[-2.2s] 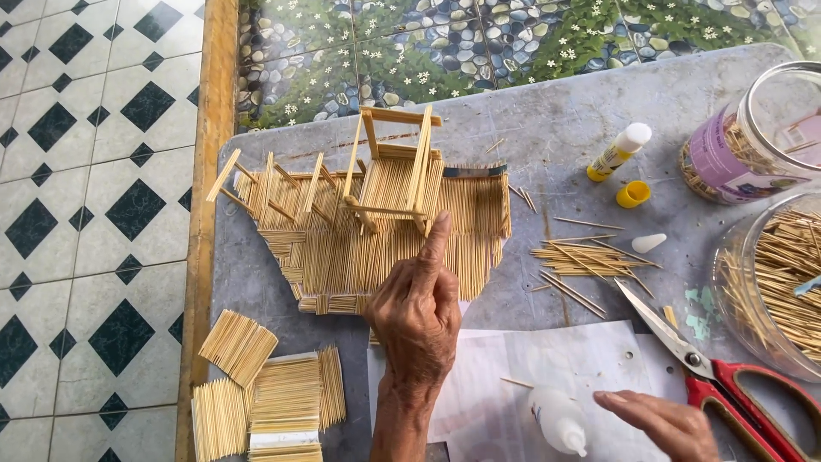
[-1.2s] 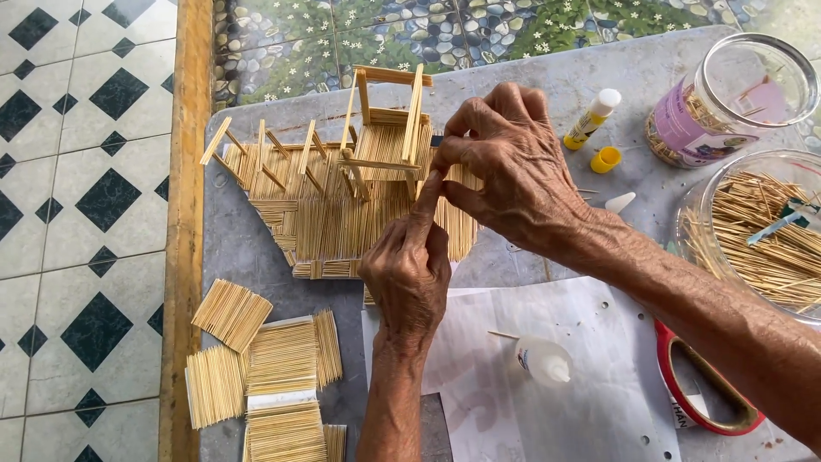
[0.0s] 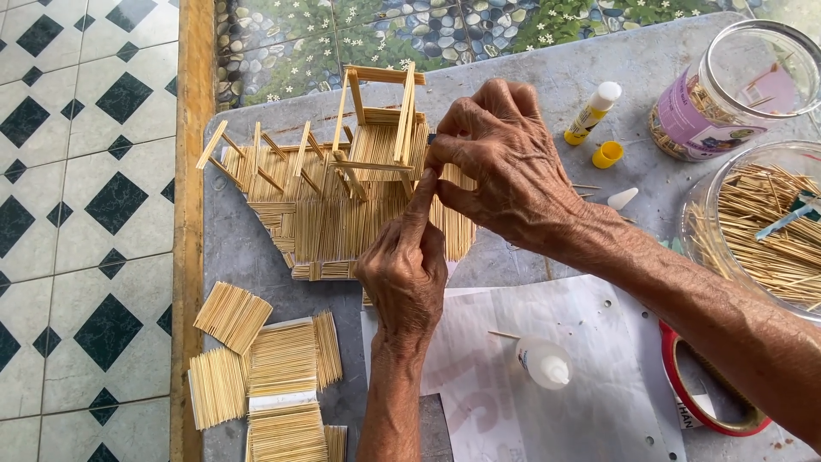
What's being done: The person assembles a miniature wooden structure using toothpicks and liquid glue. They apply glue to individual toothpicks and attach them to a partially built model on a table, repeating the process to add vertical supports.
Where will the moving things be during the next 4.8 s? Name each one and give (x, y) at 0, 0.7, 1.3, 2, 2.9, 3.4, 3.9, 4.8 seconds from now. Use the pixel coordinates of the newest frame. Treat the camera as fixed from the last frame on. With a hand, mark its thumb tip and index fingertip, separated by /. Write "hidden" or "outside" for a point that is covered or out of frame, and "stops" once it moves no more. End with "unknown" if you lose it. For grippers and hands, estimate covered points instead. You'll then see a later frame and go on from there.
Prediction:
white liquid glue bottle: (543, 362) (543, 362) (543, 362) (543, 362) (537, 355) (493, 246) (480, 234) (477, 232)
right hand: (428, 177)/(432, 164) (431, 175)/(433, 166) (435, 179)/(437, 170) (435, 182)/(437, 172) (532, 387)/(537, 345) (493, 274)/(503, 232) (478, 258)/(493, 223) (476, 256)/(492, 222)

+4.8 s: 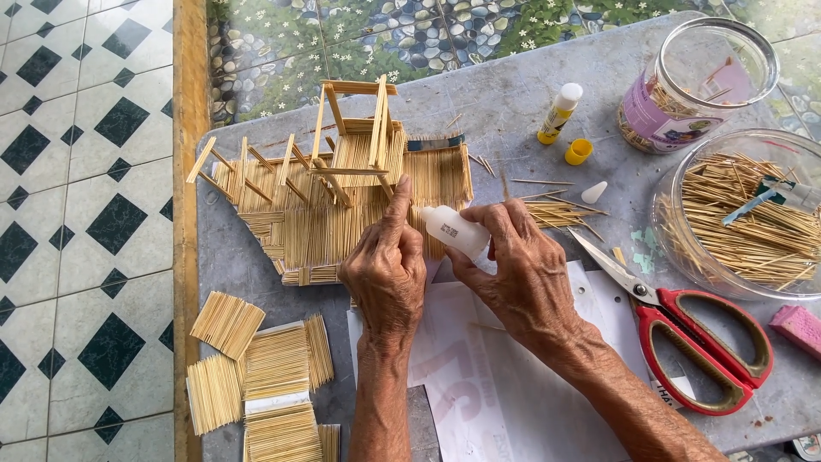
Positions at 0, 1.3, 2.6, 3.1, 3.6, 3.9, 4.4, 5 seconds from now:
white liquid glue bottle: (455, 231) (457, 230) (459, 231) (466, 228) (536, 234) (679, 167) outside (740, 71)
right hand: (454, 254)/(467, 221) (455, 252)/(471, 219) (458, 252)/(469, 222) (462, 249)/(473, 218) (548, 276)/(531, 232) (662, 224)/(655, 154) outside (716, 119)/(752, 65)

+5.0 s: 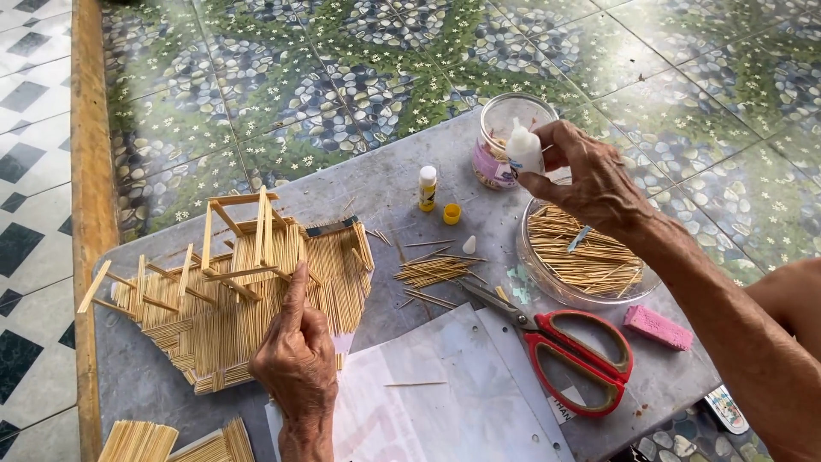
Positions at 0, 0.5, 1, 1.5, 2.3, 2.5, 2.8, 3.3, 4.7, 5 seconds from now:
white liquid glue bottle: (523, 150) (491, 168) (463, 178) (455, 178) stops
right hand: (522, 183)/(533, 144) (489, 193)/(502, 166) (473, 209)/(476, 163) (407, 371)/(395, 356) (340, 316)/(290, 288) (337, 316)/(286, 287) (328, 318)/(284, 287) (321, 319)/(286, 284) stops

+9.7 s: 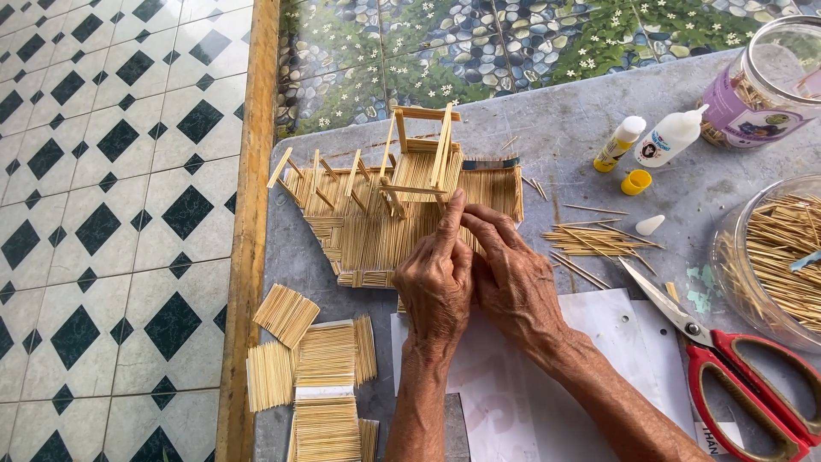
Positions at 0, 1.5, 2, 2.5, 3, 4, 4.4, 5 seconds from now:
left hand: (451, 235)/(462, 197) (448, 236)/(460, 200) (448, 237)/(461, 200) (462, 238)/(467, 223) (436, 238)/(441, 238) (424, 225)/(420, 222) (414, 227)/(418, 229) (388, 238)/(409, 246)
right hand: (471, 256)/(454, 216) (482, 253)/(454, 215) (478, 256)/(456, 216) (477, 253)/(458, 215) (476, 256)/(460, 225) (475, 256)/(459, 237) stops

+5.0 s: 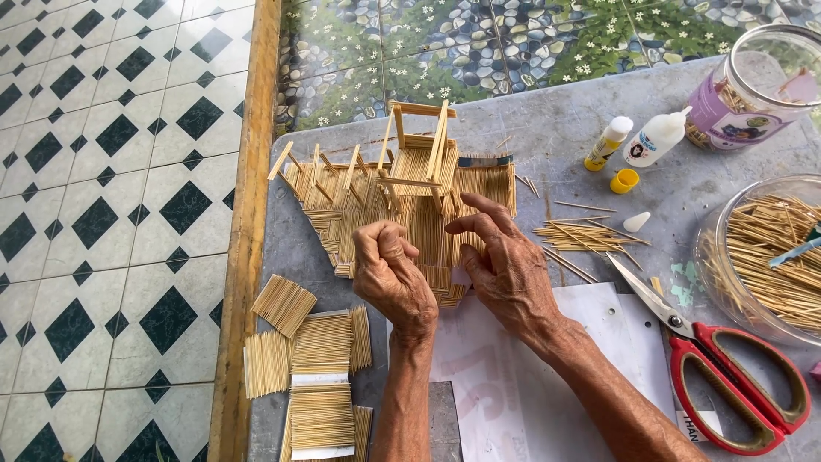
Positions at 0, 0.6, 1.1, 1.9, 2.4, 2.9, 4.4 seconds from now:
left hand: (385, 227)/(406, 236) (393, 229)/(399, 225) (403, 227)/(413, 217) (403, 227)/(410, 216) (438, 227)/(443, 205) (449, 231)/(449, 196) (452, 229)/(453, 193)
right hand: (468, 250)/(452, 233) (464, 248)/(450, 232) (478, 242)/(464, 188) (470, 240)/(440, 196) (471, 240)/(442, 198) (472, 238)/(446, 197) (480, 238)/(451, 198)

